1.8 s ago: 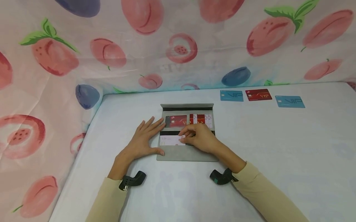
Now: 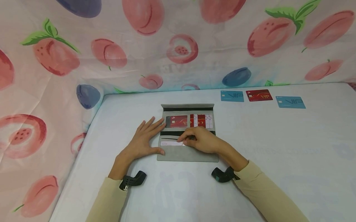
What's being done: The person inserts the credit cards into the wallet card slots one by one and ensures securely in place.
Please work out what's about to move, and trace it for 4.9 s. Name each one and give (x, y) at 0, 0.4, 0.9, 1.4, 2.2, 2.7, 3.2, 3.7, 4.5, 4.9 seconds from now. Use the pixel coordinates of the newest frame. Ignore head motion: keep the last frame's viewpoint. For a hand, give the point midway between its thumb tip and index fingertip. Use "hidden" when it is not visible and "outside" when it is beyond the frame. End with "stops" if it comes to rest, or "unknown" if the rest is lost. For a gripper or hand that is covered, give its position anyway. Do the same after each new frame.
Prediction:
right hand: (181, 142) (181, 143) (181, 143) (181, 143) (203, 122) (250, 101) (287, 95) (292, 101) stops

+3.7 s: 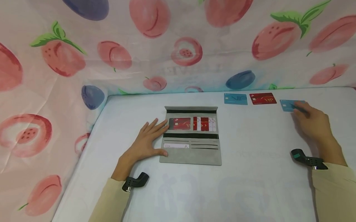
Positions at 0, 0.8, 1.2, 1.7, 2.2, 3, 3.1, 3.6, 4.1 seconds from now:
blue VIP card: (294, 106) (291, 108) (291, 108) (294, 109) (294, 110) (277, 102) (274, 103) (256, 107) (232, 117)
right hand: (297, 105) (298, 106) (297, 106) (299, 107) (302, 105) (285, 99) (282, 100) (263, 105) (239, 113)

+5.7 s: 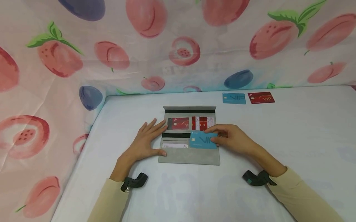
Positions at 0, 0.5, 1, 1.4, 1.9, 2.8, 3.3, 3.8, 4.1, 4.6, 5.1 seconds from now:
right hand: (209, 136) (208, 138) (208, 140) (208, 141) (207, 144) (207, 147) (208, 149) (207, 148) (208, 145) (215, 130) (236, 95)

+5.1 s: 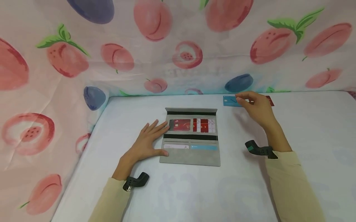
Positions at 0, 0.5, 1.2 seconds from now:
right hand: (236, 98) (233, 106) (236, 104)

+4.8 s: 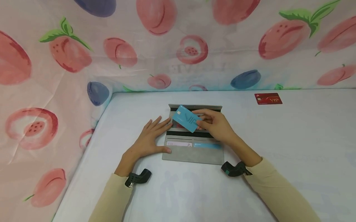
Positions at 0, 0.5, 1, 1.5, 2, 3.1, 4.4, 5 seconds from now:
blue VIP card: (187, 118) (184, 124) (183, 128) (181, 131) (181, 132) (180, 134) (180, 138) hidden
right hand: (196, 117) (192, 123) (190, 126) (189, 127) (187, 128) (186, 130) (184, 137) (186, 134)

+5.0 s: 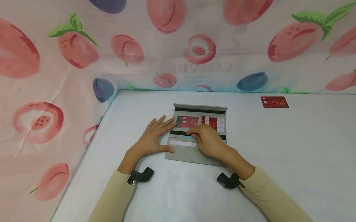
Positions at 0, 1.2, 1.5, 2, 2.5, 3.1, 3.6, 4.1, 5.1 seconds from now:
right hand: (190, 135) (192, 138) (193, 137) (193, 136) (190, 137) (191, 137) (201, 128) (251, 101) (271, 108)

